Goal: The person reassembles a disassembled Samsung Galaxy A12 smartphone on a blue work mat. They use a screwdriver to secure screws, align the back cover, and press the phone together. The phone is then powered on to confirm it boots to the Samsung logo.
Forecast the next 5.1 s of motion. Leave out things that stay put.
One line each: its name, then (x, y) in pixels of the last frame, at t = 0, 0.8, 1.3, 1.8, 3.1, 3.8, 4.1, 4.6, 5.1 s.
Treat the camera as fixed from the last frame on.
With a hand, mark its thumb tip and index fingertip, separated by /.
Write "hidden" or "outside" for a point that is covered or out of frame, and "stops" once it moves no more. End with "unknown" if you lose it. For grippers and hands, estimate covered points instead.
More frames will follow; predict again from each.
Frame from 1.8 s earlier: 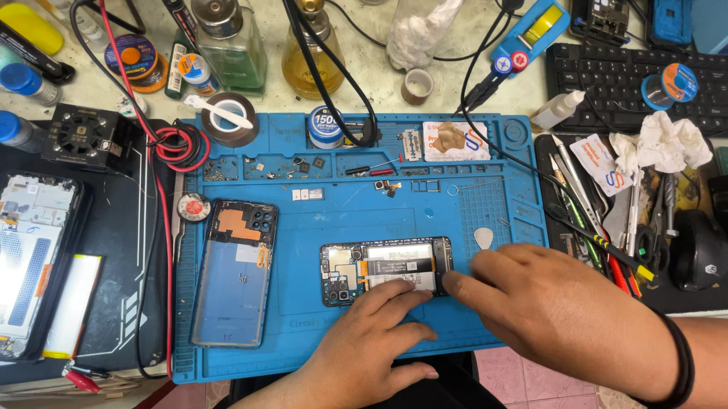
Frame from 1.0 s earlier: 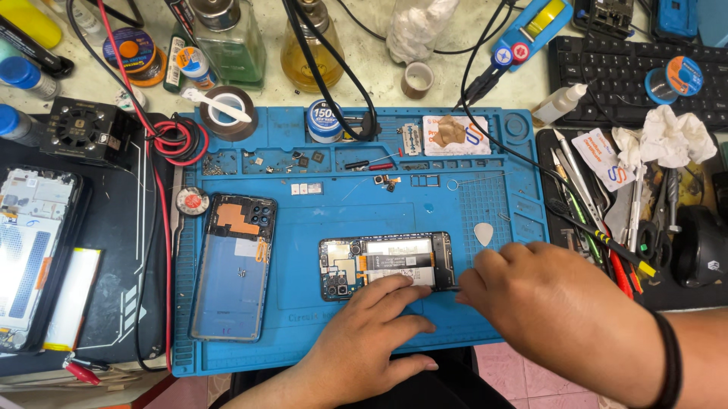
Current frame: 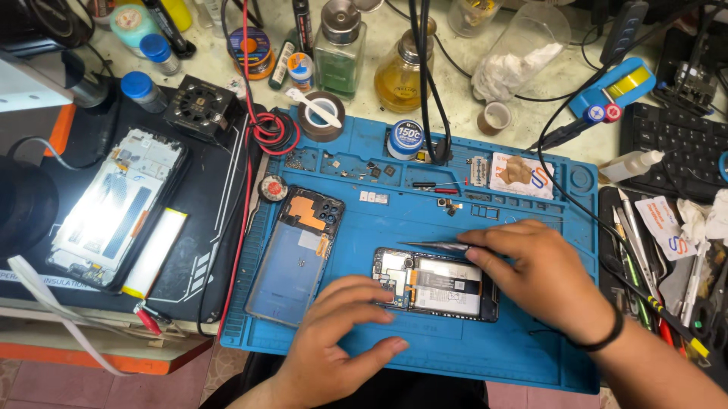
silver precision screwdriver: (453, 245) (474, 251) stops
black motherboard cover with copper-colored underside: (312, 211) (312, 211) (312, 211) (312, 211) (312, 211) (306, 211) (372, 192) (405, 258) (397, 279)
left hand: (403, 349)/(389, 319) (413, 339)/(380, 264) (413, 338)/(384, 267) (414, 339)/(387, 267) (420, 344)/(398, 287) (417, 340)/(387, 276) (409, 330)/(374, 268) (390, 312)/(376, 273) (396, 318)/(360, 256)
right hand: (468, 255)/(463, 240) (440, 292)/(406, 270) (442, 310)/(411, 285) (437, 306)/(412, 271) (349, 233)/(347, 208) (312, 219)/(312, 208) (393, 207)/(393, 186) (420, 269)/(410, 230) (413, 280)/(405, 252)

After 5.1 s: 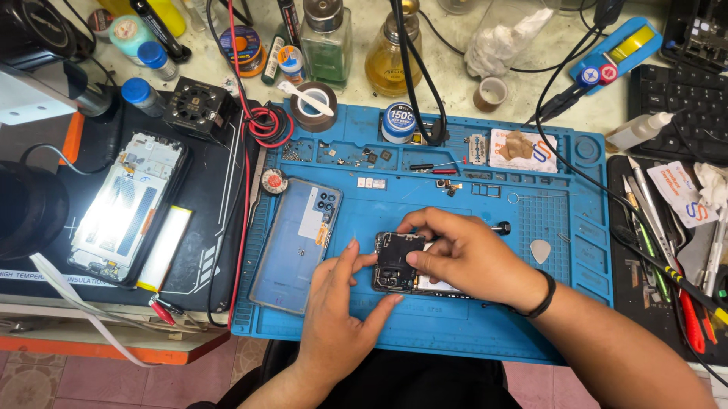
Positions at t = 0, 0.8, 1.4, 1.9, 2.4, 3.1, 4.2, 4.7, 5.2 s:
silver precision screwdriver: (480, 228) (480, 228) (480, 228) (441, 226) (424, 214) (424, 214) (424, 214) (424, 214) (453, 227)
left hand: (396, 299)/(354, 240) (390, 300)/(365, 243) (383, 296)/(371, 240) (383, 294)/(372, 240) (384, 294)/(374, 241) (394, 291)/(374, 238) (394, 292)/(372, 235) (388, 291)/(360, 235) (382, 295)/(364, 246)
right hand: (412, 262)/(402, 234) (405, 264)/(395, 234) (405, 263)/(393, 234) (444, 230)/(442, 220) (429, 254)/(409, 240) (423, 260)/(404, 240) (412, 275)/(403, 244) (415, 264)/(392, 242) (477, 243)/(465, 224)

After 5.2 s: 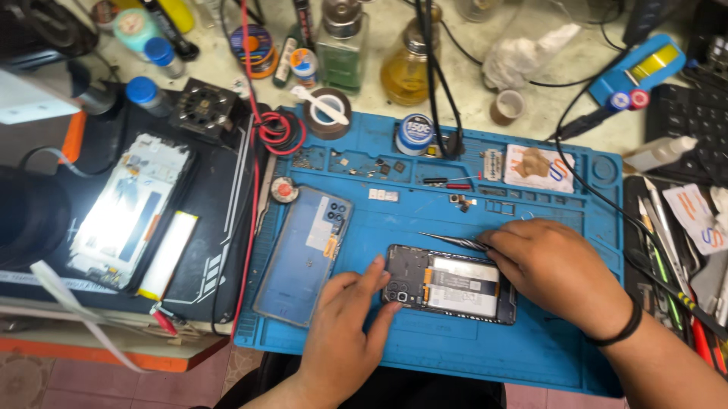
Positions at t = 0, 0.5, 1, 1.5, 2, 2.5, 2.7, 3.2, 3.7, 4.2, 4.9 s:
silver precision screwdriver: (469, 243) (377, 248) (343, 227) (436, 258) (463, 284) (470, 301) (476, 314) (467, 283) (416, 284) hidden hidden
left hand: (393, 309)/(377, 259) (411, 330)/(400, 301) (403, 324)/(394, 308) (361, 286)/(307, 234) (387, 302)/(330, 239) (408, 318)/(356, 265) (422, 328)/(381, 274) (413, 313)/(361, 235) (414, 311)/(359, 237) (414, 311)/(367, 244) (410, 309)/(365, 238)
right hand: (492, 260)/(481, 239) (397, 259)/(386, 239) (363, 237)/(356, 221) (454, 268)/(441, 251) (487, 294)/(470, 278) (494, 309)/(477, 298) (501, 310)/(486, 307) (509, 308)/(486, 285) (429, 307)/(435, 291) (414, 288)/(383, 261) (411, 284)/(402, 260)

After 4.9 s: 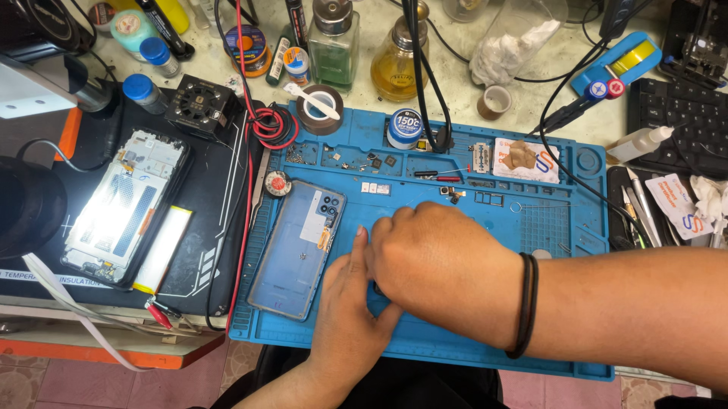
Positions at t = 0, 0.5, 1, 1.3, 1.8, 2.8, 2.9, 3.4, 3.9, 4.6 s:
silver precision screwdriver: hidden hidden (344, 226) (337, 229) (378, 210) (384, 216) (387, 215) (399, 223) (405, 234) (465, 290)
left hand: (403, 301)/(359, 232) (407, 297)/(359, 230) (405, 293)/(381, 266) (402, 292)/(383, 266) (346, 272)/(319, 253) (295, 261)/(262, 233) (295, 259)/(263, 233) (296, 260)/(274, 237) (300, 267)/(282, 243) (392, 311)/(358, 250)
right hand: (404, 273)/(396, 249) (396, 271)/(388, 252) (343, 241)/(350, 221) (335, 245)/(340, 226) (383, 216)/(388, 201) (389, 221)/(393, 208) (391, 223)/(396, 210) (399, 233)/(403, 219) (405, 241)/(411, 230) (480, 297)/(474, 285)

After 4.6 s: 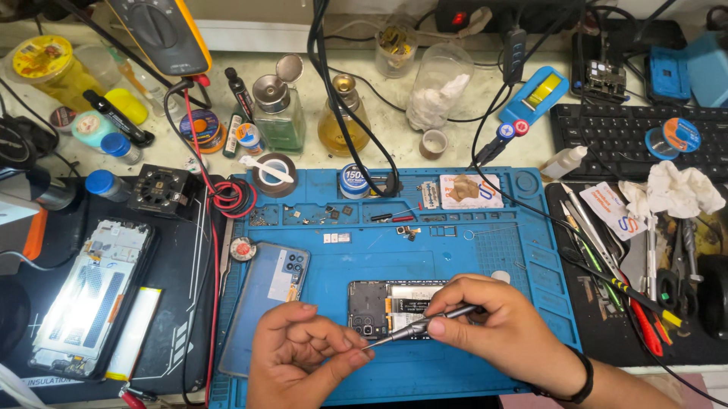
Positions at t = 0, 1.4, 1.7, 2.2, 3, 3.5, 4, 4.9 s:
silver precision screwdriver: (423, 325) (442, 354) (447, 292) (396, 279) (375, 289) (383, 283) (404, 276) (434, 266)
left hand: (356, 359)/(314, 304) (393, 408)/(328, 320) (393, 359)/(326, 280) (385, 343)/(335, 276) (402, 359)/(365, 295) (404, 360)/(366, 294) (402, 361)/(365, 293) (369, 336)/(298, 276)
right hand: (437, 330)/(431, 318) (462, 360)/(460, 343) (473, 308)/(474, 287) (413, 291)/(417, 278) (394, 295)/(391, 274) (400, 287)/(403, 274) (404, 289)/(394, 275) (443, 274)/(442, 265)

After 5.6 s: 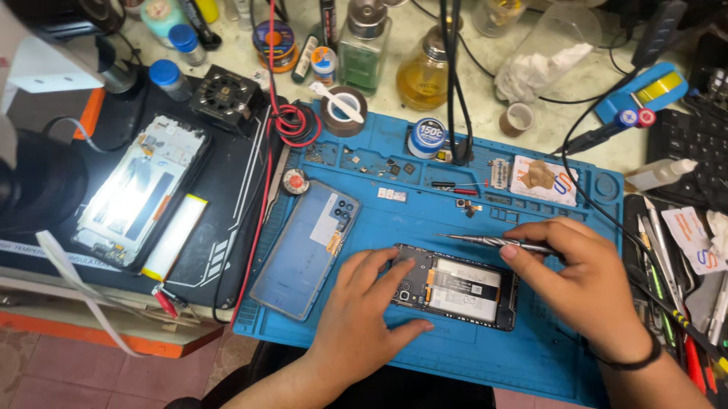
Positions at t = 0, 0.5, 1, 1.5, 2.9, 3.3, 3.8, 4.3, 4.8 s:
silver precision screwdriver: (500, 242) (342, 246) (457, 244) (456, 270) (440, 267) (440, 268) hidden hidden hidden
left hand: (425, 330)/(408, 262) (425, 329)/(403, 272) (387, 293)/(370, 268) (393, 303)/(360, 250) (420, 313)/(377, 233) (419, 314)/(381, 233) (419, 314)/(382, 235) stops
right hand: (505, 254)/(510, 237) (351, 252)/(348, 235) (476, 253)/(472, 236) (469, 275)/(463, 265) (464, 289)/(467, 278) (460, 286)/(471, 279) (456, 279)/(447, 255) (457, 277)/(450, 258) (456, 282)/(460, 265)

